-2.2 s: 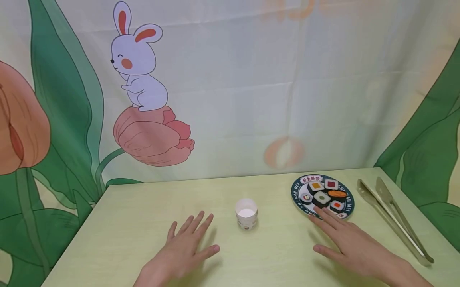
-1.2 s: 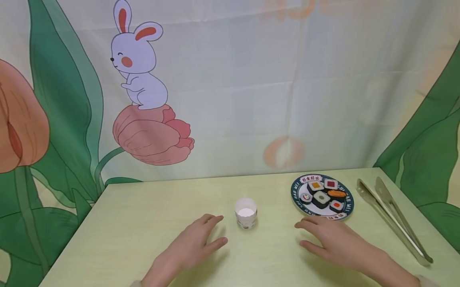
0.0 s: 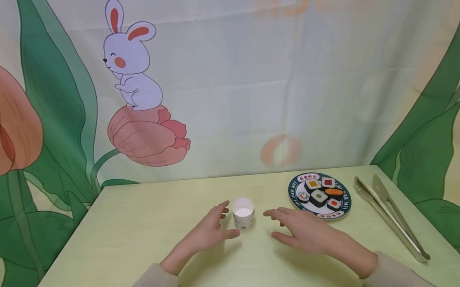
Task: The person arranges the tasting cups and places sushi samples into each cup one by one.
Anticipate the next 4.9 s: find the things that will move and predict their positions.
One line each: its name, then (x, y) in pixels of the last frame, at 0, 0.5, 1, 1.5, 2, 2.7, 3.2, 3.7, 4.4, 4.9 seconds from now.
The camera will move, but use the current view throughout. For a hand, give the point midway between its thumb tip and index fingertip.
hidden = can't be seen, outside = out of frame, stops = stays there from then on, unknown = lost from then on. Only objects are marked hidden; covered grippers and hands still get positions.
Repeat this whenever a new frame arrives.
stack of white paper tasting cups: (243, 215) (243, 215) (243, 215) (243, 216) (242, 218) (240, 221) (239, 225) (240, 226) (239, 226) (240, 230)
white paper cup with greenish print: (243, 211) (243, 211) (243, 211) (243, 212) (242, 214) (240, 217) stops
left hand: (228, 207) (230, 205) (233, 204) (235, 203) (237, 204) (235, 210) (235, 214) stops
right hand: (259, 216) (248, 211) (245, 210) (245, 212) (244, 213) (242, 214) (242, 216) (243, 217) (243, 216) (243, 213)

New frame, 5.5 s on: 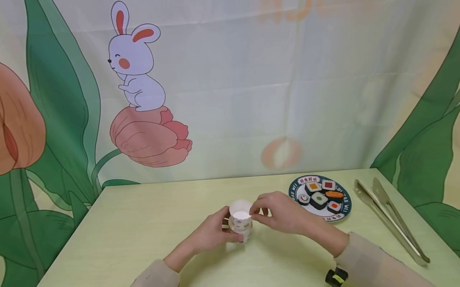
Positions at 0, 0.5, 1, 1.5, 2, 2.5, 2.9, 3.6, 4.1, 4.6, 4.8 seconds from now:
white paper cup with greenish print: (241, 214) (243, 208) (245, 199) (251, 189) (254, 191) (257, 191) (261, 193) (264, 194) stops
right hand: (244, 209) (245, 204) (247, 196) (252, 189) (253, 190) (256, 190) (259, 191) stops

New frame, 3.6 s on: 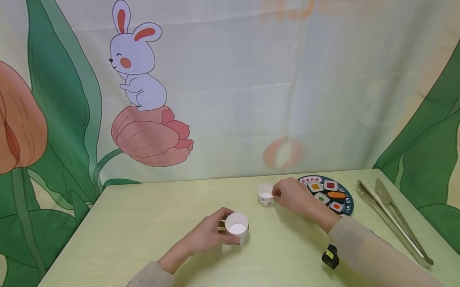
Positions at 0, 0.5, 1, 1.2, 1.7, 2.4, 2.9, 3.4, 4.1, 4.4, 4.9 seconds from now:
right hand: (263, 192) (264, 192) (264, 190) (263, 191) (260, 193) (250, 204) (243, 213) (239, 221) (241, 221) (241, 219) (242, 217)

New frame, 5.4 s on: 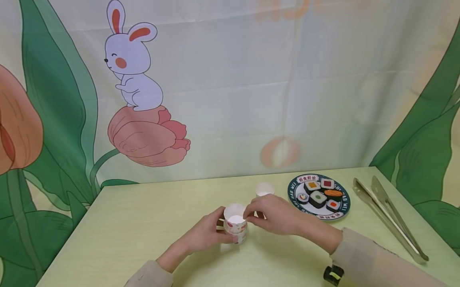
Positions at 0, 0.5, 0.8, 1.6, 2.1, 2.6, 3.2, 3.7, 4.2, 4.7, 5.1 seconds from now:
white paper cup with red print: (236, 218) (238, 213) (242, 209) (260, 204) (267, 208) (270, 214) (271, 224) (271, 225) stops
right hand: (240, 213) (241, 208) (245, 205) (260, 200) (266, 203) (269, 208) (270, 216) (270, 218) (268, 212) (261, 212) (255, 214)

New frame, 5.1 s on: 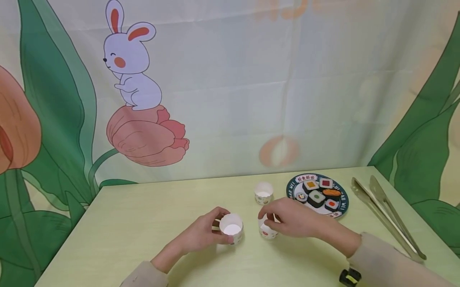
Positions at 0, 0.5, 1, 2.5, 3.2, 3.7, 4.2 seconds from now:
stack of white paper tasting cups: (231, 228) (233, 229) (235, 231) (237, 233) (237, 238) (237, 238) (234, 235)
white paper cup with red print: hidden hidden (235, 229) (237, 230) (237, 228) (241, 222) (248, 217)
right hand: (254, 213) (246, 218) (241, 221) (242, 225) (243, 222) (245, 215) (253, 211)

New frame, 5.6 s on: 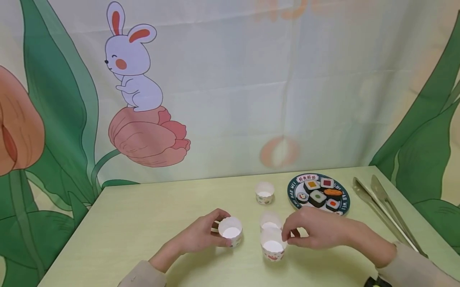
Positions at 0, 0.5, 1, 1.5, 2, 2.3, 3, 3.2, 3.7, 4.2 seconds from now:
white paper cup with red print: (273, 245) (278, 260) (281, 271) stops
right hand: (274, 231) (278, 243) (280, 253) (279, 255) (271, 243) (263, 232) (240, 222) stops

